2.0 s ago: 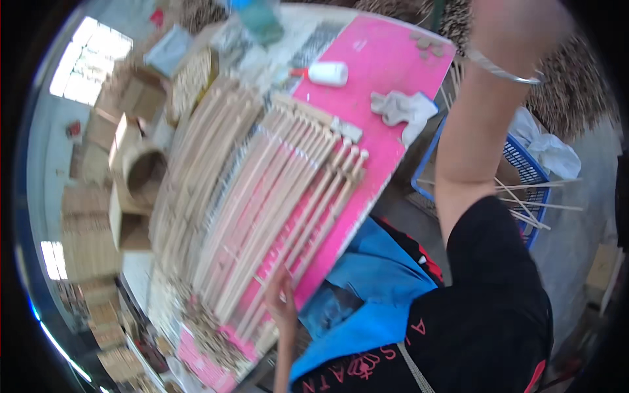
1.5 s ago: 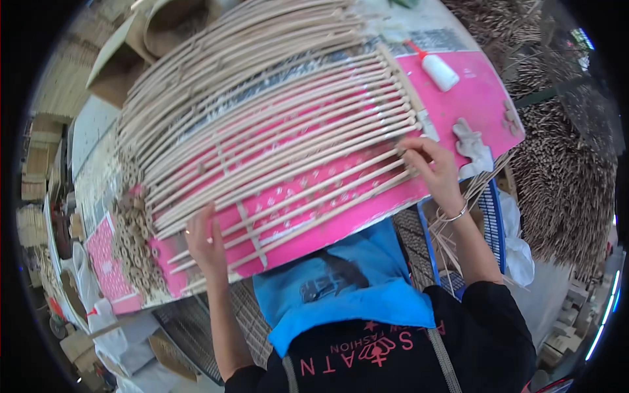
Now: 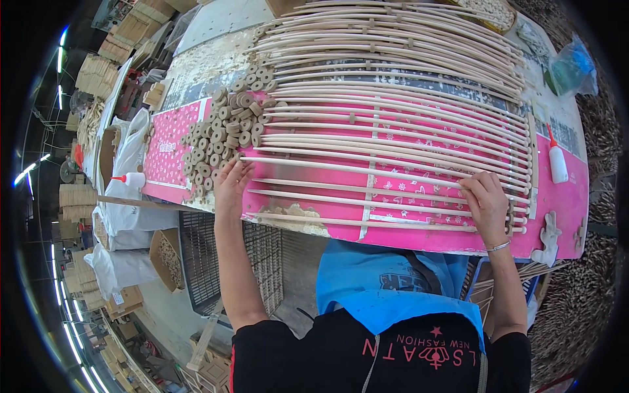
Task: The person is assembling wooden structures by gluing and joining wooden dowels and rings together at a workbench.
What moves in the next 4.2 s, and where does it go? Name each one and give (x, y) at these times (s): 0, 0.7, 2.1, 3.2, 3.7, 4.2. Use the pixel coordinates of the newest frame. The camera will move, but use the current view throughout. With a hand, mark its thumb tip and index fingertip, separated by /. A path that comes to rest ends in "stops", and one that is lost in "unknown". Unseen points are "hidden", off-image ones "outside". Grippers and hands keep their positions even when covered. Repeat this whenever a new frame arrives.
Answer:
ball-tipped wooden dowel: (383, 173) (426, 175) (405, 176) (422, 190) (421, 192) (416, 194)
small brown ring: hidden (248, 151) (247, 148) (434, 195) (435, 201) (450, 199)
left hand: (238, 162)/(242, 156) (247, 154)/(254, 148) (254, 153)/(245, 139) (407, 199)/(415, 190) (405, 207)/(408, 198) (386, 213)/(394, 204)
right hand: (466, 191)/(466, 183) (468, 193)/(470, 184) (487, 201)/(489, 195) (447, 202)/(452, 196) (446, 213)/(441, 190) (454, 207)/(448, 193)

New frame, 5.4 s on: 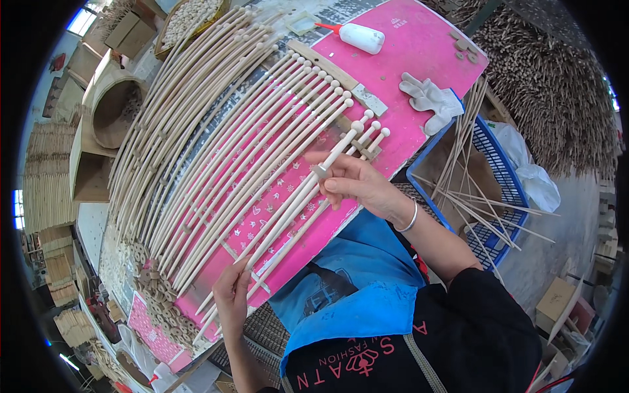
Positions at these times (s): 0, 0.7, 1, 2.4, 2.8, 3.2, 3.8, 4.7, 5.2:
ball-tipped wooden dowel: (279, 223) (284, 230) (284, 226) (273, 202) stops
ball-tipped wooden dowel: (255, 191) (255, 191) (255, 191) (255, 191) (255, 191) (259, 198) (265, 202) (262, 212) (266, 209)
small brown ring: (320, 172) (337, 168) (340, 164) (337, 129) stops
left hand: (247, 273)/(246, 261) (250, 269)/(249, 257) (250, 263)/(249, 250) (247, 219)/(246, 207) (246, 214)/(245, 203) (240, 225)/(240, 210) (206, 323)/(199, 322) (190, 325)/(186, 322) (187, 327)/(186, 321)
right hand: (327, 178)/(311, 166) (336, 169)/(328, 168) (343, 165)/(340, 167) (382, 99)/(376, 93) (379, 116)/(373, 112) (283, 201)/(264, 191) (268, 196)/(252, 193) (262, 211)/(250, 208) (262, 211)/(247, 209)

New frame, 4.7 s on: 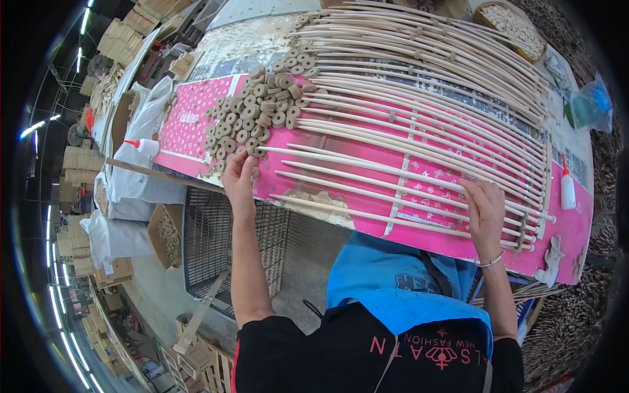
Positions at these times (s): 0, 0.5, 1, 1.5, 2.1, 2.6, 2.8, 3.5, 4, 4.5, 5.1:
ball-tipped wooden dowel: (408, 175) (410, 176) (429, 170) (451, 180) (433, 188) (424, 190) (428, 194) (433, 241) (438, 238) (436, 235) (438, 232)
small brown ring: (248, 157) (256, 156) (413, 162) (431, 180) (479, 192) (505, 201) (510, 209) (503, 261) (508, 256) (504, 254) (506, 251)
left hand: (251, 158)/(249, 151) (252, 157)/(258, 152) (406, 170)/(411, 167) (424, 186)/(427, 175) (373, 192)/(377, 186) (352, 186)/(351, 184) (354, 185)/(352, 182) (381, 226)/(386, 219) (396, 230)/(399, 223) (397, 228)/(403, 221) (399, 230)/(405, 225)
right hand: (466, 194)/(464, 182) (468, 194)/(465, 181) (457, 181)/(454, 166) (471, 216)/(482, 199) (476, 194)/(471, 179) (502, 201)/(495, 190) (509, 214)/(504, 192) (505, 260)/(497, 253) (507, 259)/(498, 262) stops

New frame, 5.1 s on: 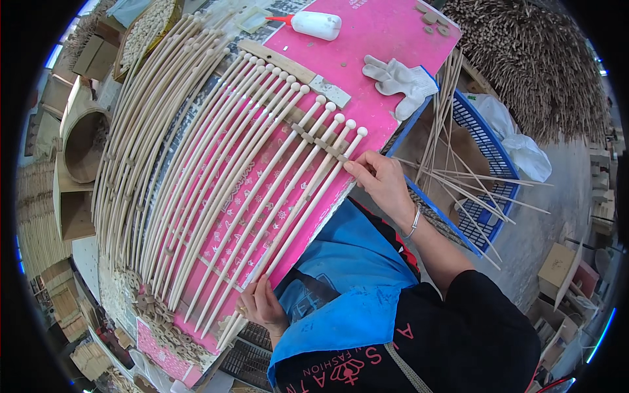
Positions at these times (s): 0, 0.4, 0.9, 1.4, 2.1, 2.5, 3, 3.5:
left hand: (266, 281)/(262, 276) (267, 281)/(262, 274) (266, 280)/(262, 273) (267, 281)/(259, 274) (248, 270)/(241, 260) (243, 270)/(240, 260) (242, 270)/(241, 260) (243, 269)/(246, 260)
right hand: (347, 165)/(355, 171) (353, 165)/(356, 161) (351, 169)/(343, 157) (357, 157)/(350, 147) (343, 125)/(339, 120) (333, 143)/(328, 136) stops

